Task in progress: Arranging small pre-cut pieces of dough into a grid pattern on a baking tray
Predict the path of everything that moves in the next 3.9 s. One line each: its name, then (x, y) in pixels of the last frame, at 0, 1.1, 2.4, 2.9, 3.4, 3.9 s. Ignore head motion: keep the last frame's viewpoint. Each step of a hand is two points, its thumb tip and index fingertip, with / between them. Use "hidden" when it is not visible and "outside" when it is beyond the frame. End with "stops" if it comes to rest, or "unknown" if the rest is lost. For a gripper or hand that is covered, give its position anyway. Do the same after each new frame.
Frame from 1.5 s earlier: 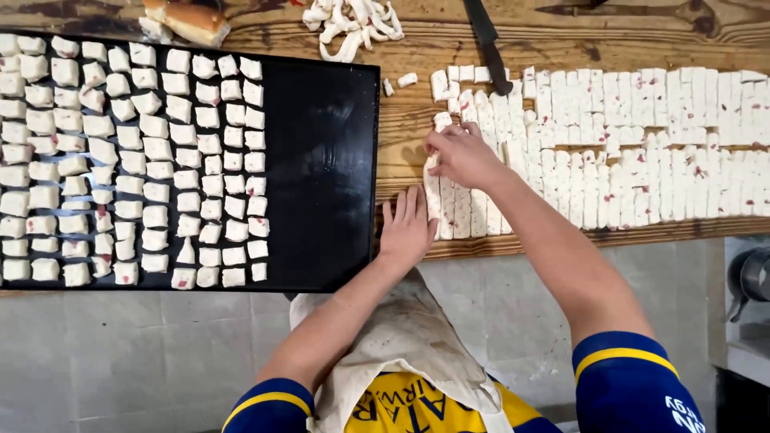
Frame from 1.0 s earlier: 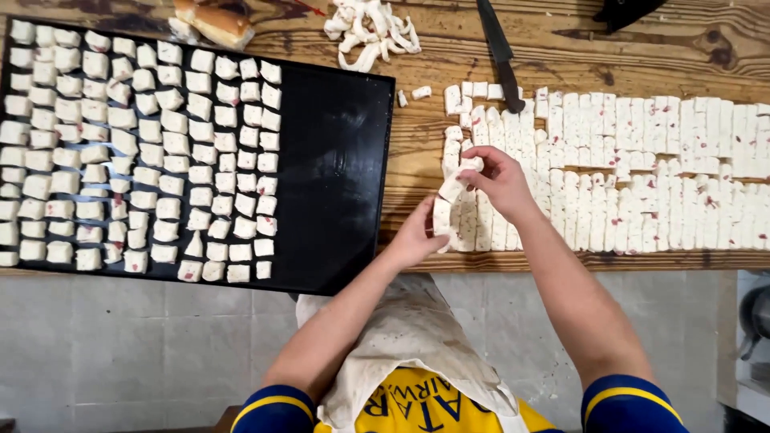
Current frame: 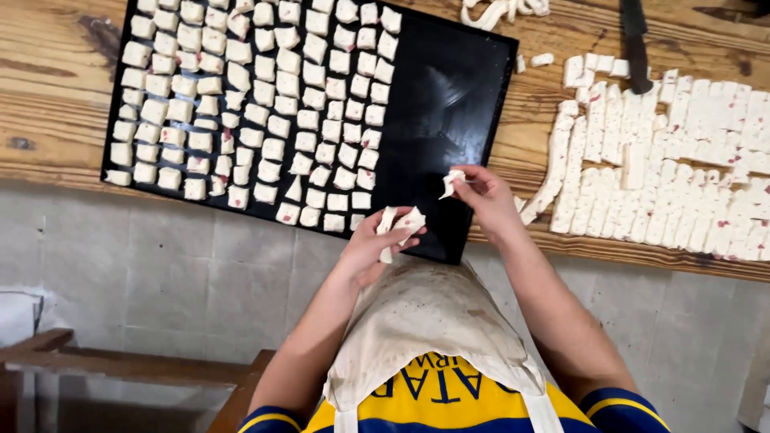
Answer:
thin dough strip: (386, 235) (314, 253) (354, 198) (367, 164) hidden hidden
left hand: (412, 232)/(411, 212) (316, 235)/(336, 229) (356, 209)/(356, 192) (367, 171)/(363, 160) (392, 187)/(397, 173) (537, 207)/(537, 187)
right hand: (455, 182)/(455, 170) (365, 206)/(369, 195) (357, 183)/(364, 172) (367, 156)/(374, 147) (418, 129)/(426, 117) (536, 210)/(561, 202)

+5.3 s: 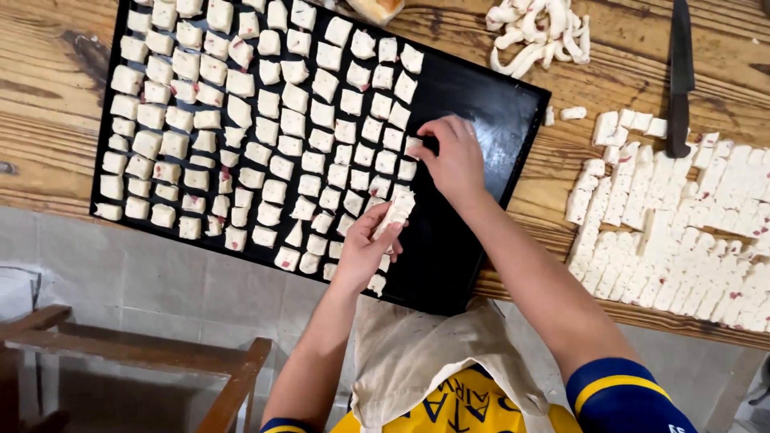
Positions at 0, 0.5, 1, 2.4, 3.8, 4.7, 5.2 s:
long curved dough strip: (395, 214) (393, 194) (387, 183) hidden hidden hidden hidden
short dough strip: (584, 195) (584, 195) (584, 195) (584, 195) (584, 195) (605, 184) (507, 236)
left hand: (399, 224)/(399, 204) (388, 199)/(395, 179) (377, 185)/(389, 162) (383, 255)/(377, 237) (323, 299)/(325, 289) (591, 225)/(585, 194) (524, 230)/(523, 224)
right hand: (408, 148)/(419, 133) (413, 122)/(422, 97) (417, 93)/(426, 71) (390, 243)/(390, 231) (401, 271)/(404, 268) (597, 200)/(610, 181) (557, 221)/(554, 208)

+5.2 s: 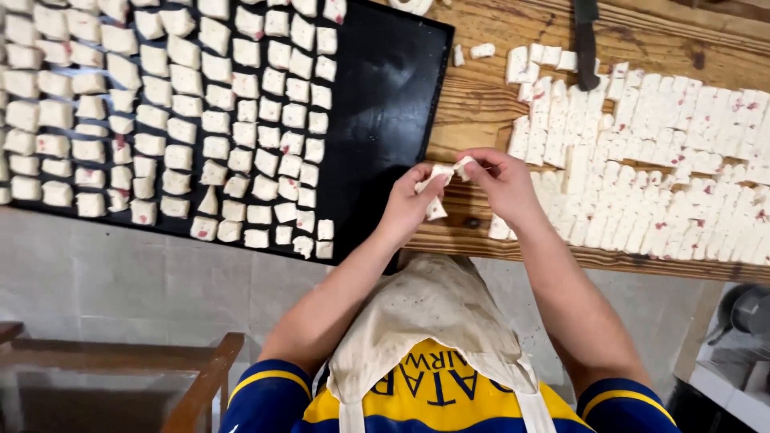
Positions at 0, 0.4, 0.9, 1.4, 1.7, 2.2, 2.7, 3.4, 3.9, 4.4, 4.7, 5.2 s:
small oblong dough piece: (482, 51) (482, 51) (482, 51) (482, 51) (482, 51) (482, 51) (482, 51) (482, 51) (482, 51) (482, 51) (484, 68) (359, 63)
short dough strip: (434, 189) (318, 277) (313, 243) (296, 219) (317, 193) hidden hidden hidden hidden hidden hidden hidden
chunky dough piece: (517, 64) (517, 64) (517, 64) (517, 64) (517, 64) (517, 64) (513, 82) (333, 157) hidden hidden hidden hidden
left hand: (442, 176)/(443, 171) (316, 270)/(317, 245) (307, 247)/(305, 227) (296, 225)/(295, 208) (308, 205)/(301, 192) (295, 211)/(295, 197) (339, 216)/(339, 201) (329, 160)/(320, 148) (309, 162)/(306, 147) (305, 193)/(308, 181) (315, 195)/(318, 186) (300, 196)/(303, 188)
right hand: (467, 161)/(464, 148) (325, 209)/(323, 184) (323, 193)/(323, 185) (321, 176)/(320, 168) (316, 171)/(318, 155) (351, 113)/(351, 101) (499, 98)/(512, 72) (343, 117)/(345, 100) (384, 65)/(382, 49) (497, 21)/outside (478, 60)/(491, 47) (364, 53)/(373, 42)

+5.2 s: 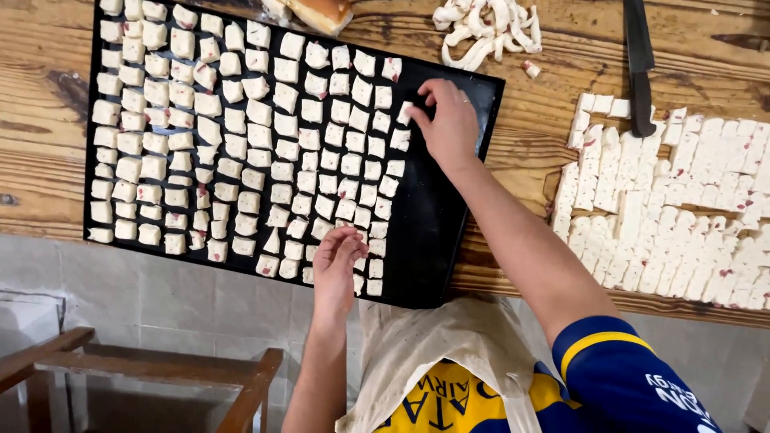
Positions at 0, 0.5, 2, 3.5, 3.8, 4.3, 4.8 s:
long dough strip: (564, 207) (564, 207) (564, 207) (564, 207) (565, 241) (575, 245) (464, 246)
left hand: (351, 239)/(354, 232) (386, 226)/(391, 218) (374, 181)/(367, 167) (438, 291)/(443, 282) (560, 276)/(546, 230) (569, 277)/(568, 238) (484, 267)/(471, 227)
right hand: (412, 108)/(421, 98) (574, 124)/(588, 105) (414, 79)/(414, 64) (568, 205)/(575, 177) (570, 220)/(590, 197) (620, 228)/(628, 202) (504, 251)/(497, 237)

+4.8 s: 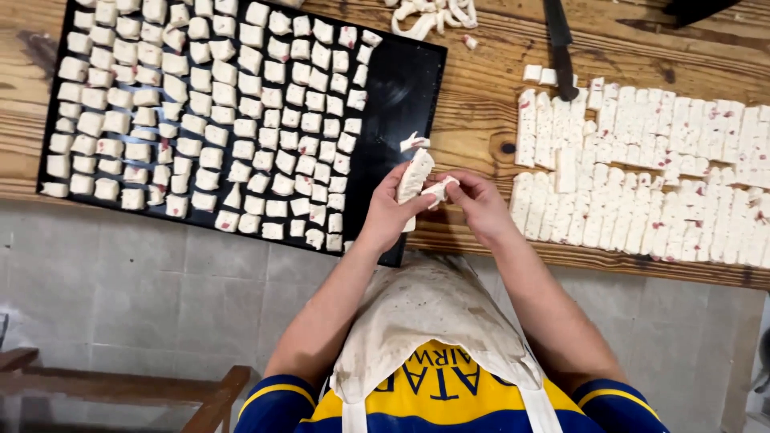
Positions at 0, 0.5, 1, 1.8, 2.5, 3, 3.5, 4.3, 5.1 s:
long dough strip: (413, 183) (307, 222) (324, 233) (329, 226) (328, 221) (331, 210) (331, 191) (352, 128) hidden
small square dough piece: (549, 76) (549, 76) (549, 76) (549, 76) (549, 76) (549, 76) (549, 76) (549, 76) (524, 68)
left hand: (430, 197)/(419, 164) (314, 216)/(309, 197) (324, 232)/(327, 217) (332, 228)/(335, 217) (327, 220)/(331, 202) (331, 208)/(334, 190) (327, 189)/(332, 177) (349, 127)/(344, 120) (278, 181)/(284, 173)
right hand: (448, 181)/(442, 172) (351, 222)/(354, 212) (347, 210)/(347, 199) (341, 190)/(338, 183) (347, 166)/(352, 153) (354, 145)/(355, 138) (357, 120)/(356, 117) (355, 92)/(355, 86) (541, 81)/(530, 54)

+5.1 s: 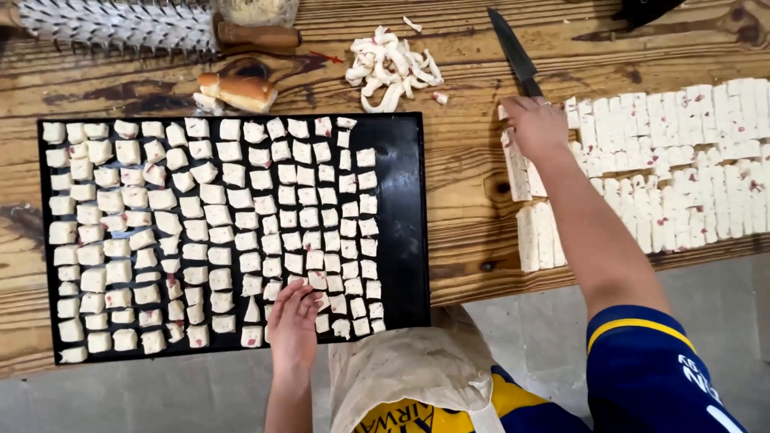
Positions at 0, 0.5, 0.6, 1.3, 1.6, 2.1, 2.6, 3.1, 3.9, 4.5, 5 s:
pink-flecked dough strip: (515, 168) (515, 168) (515, 168) (515, 168) (515, 168) (515, 168) (515, 168) (524, 163) (541, 153) (459, 307) (383, 369)
small square dough piece: (500, 113) (485, 115) (441, 159) (365, 207) (361, 181) hidden hidden hidden hidden hidden hidden
left hand: (298, 291)/(302, 281) (344, 274)/(345, 259) (369, 258)/(364, 237) (362, 217)/(368, 210) (357, 186)/(361, 184) (343, 251)/(345, 240) (327, 288)/(333, 278) (332, 291)/(340, 283) (533, 191)/(518, 173) (459, 298)/(457, 280) (386, 371)/(378, 352)
right hand: (520, 119)/(503, 97) (488, 127)/(480, 118) (443, 170)/(438, 154) (361, 140)/(360, 123) (362, 165)/(360, 159) (372, 128)/(378, 117) (354, 129)/(356, 126) (468, 131)/(463, 120) (531, 170)/(531, 151) (468, 248)/(460, 237) (393, 330)/(391, 318)

